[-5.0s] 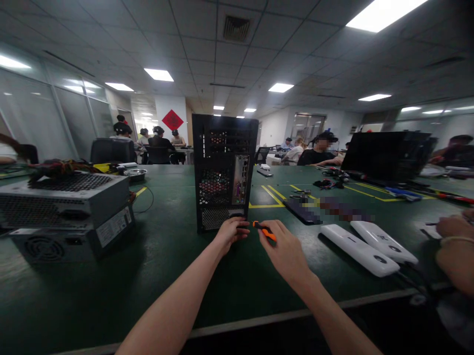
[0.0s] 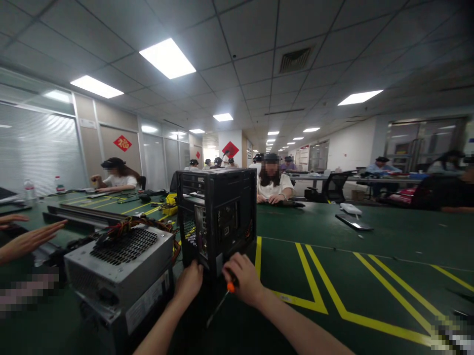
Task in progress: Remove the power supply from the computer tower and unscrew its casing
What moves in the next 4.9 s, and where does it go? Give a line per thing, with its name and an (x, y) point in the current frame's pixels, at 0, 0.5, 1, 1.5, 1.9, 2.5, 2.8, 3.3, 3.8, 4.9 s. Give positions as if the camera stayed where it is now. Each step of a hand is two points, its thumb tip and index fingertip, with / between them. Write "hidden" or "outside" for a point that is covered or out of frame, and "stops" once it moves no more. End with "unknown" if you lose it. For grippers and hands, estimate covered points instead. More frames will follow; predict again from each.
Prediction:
orange and black screwdriver: (230, 288) (197, 304) (192, 299) (198, 305) (230, 302) (225, 320) (216, 334) outside outside hidden
left hand: (200, 266)/(201, 269) (192, 279)/(194, 283) (175, 291)/(179, 293) (161, 303)/(166, 303) (202, 276)/(203, 276) (200, 277)/(205, 275) (205, 276)/(205, 273) (206, 273)/(208, 279) (207, 267)/(212, 281) (182, 278)/(187, 274)
right hand: (226, 269)/(225, 268) (199, 293)/(200, 289) (194, 290)/(197, 288) (204, 297)/(201, 293) (230, 298)/(228, 302) (220, 313)/(220, 318) outside outside outside (201, 290)/(203, 288)

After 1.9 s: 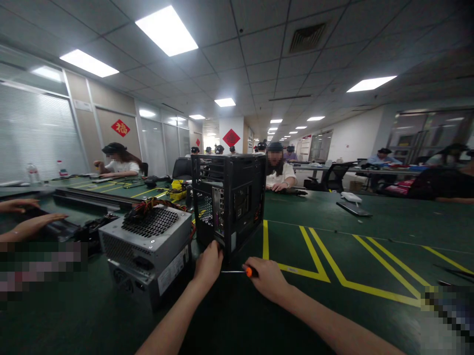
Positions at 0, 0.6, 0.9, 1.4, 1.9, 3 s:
orange and black screwdriver: (248, 271) (246, 284) (239, 294) (226, 314) (211, 336) hidden
left hand: (220, 251)/(220, 251) (219, 251)/(223, 250) (223, 251)/(222, 249) (222, 249)/(225, 253) (223, 244)/(228, 256) (205, 251)/(208, 248)
right hand: (248, 267)/(246, 272) (243, 278)/(241, 282) outside (209, 344)/(198, 338) (207, 327)/(210, 318) (222, 261)/(222, 260)

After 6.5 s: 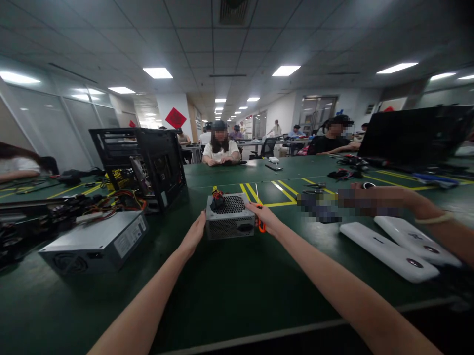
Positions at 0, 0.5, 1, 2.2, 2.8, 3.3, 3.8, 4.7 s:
orange and black screwdriver: (261, 217) (268, 223) stops
left hand: (205, 211)/(210, 207) (167, 253)/(165, 246) (162, 245)/(163, 245) (150, 241)/(155, 236) (156, 247)/(154, 249) (180, 252)/(180, 252) (247, 242)/(250, 242) (214, 215)/(212, 210)
right hand: (246, 205)/(246, 207) (256, 215)/(255, 216) (256, 216)/(256, 216) (258, 216)/(257, 217) (260, 214)/(260, 215) (260, 213)/(259, 214) unknown

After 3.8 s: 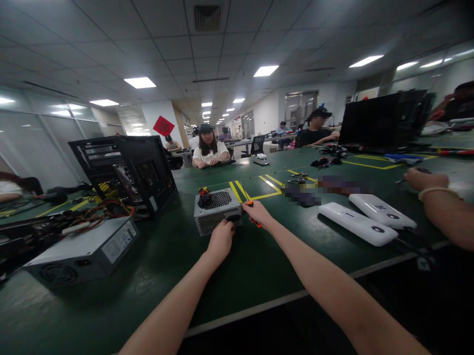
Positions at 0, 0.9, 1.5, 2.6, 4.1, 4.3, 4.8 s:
orange and black screwdriver: (253, 209) (251, 211) (256, 212) (264, 207) (254, 244) (252, 246) (248, 251)
left hand: (232, 232)/(235, 232) (198, 210)/(199, 207) (201, 211)/(201, 206) (226, 233)/(230, 230) (217, 221)/(221, 219) (219, 223)/(224, 222) (222, 233)/(224, 234)

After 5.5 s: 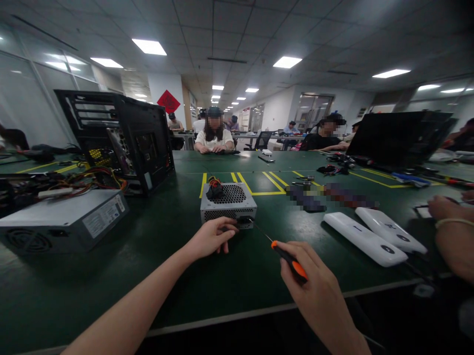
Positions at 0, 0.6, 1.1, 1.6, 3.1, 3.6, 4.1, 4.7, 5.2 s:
orange and black screwdriver: (278, 248) (279, 246) (267, 247) (277, 245) (262, 247) (262, 247) (260, 248) (260, 250) (262, 251)
left hand: (235, 233)/(238, 223) (245, 235)/(252, 224) (242, 233)/(247, 228) (241, 230)/(246, 226) (243, 231)/(249, 229) (244, 231)/(247, 228) (243, 231)/(248, 229) (237, 224)/(244, 228) (235, 222)/(239, 225)
right hand: (286, 261)/(275, 247) (287, 256)/(276, 243) (275, 258)/(264, 244) (287, 256)/(276, 242) (271, 261)/(258, 247) (271, 260)/(259, 248) (268, 259)/(257, 247) (269, 262)/(257, 250) (273, 265)/(260, 251)

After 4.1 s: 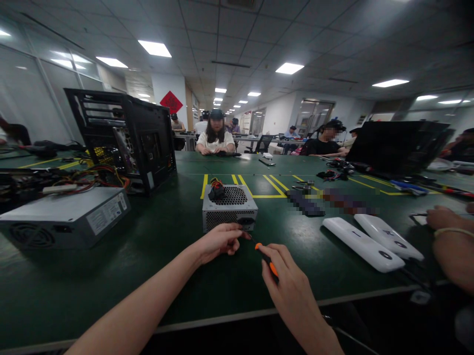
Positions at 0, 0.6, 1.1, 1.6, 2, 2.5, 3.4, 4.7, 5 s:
orange and black screwdriver: (261, 249) (261, 252) (264, 253) (263, 254) (261, 253) (253, 255) (262, 253) (261, 250) (258, 250)
left hand: (245, 233)/(249, 231) (239, 226)/(245, 230) (237, 223)/(241, 227) (238, 221)/(241, 226) (237, 221)/(241, 224) (234, 217)/(240, 222) (242, 229)/(247, 229) (247, 231)/(249, 231) (251, 233)/(254, 239)
right hand: (269, 261)/(259, 249) (270, 264)/(258, 251) (274, 266)/(262, 253) (271, 269)/(260, 255) (270, 267)/(259, 254) (263, 269)/(253, 252) (271, 263)/(261, 250) (269, 261)/(260, 246) (266, 261)/(258, 245)

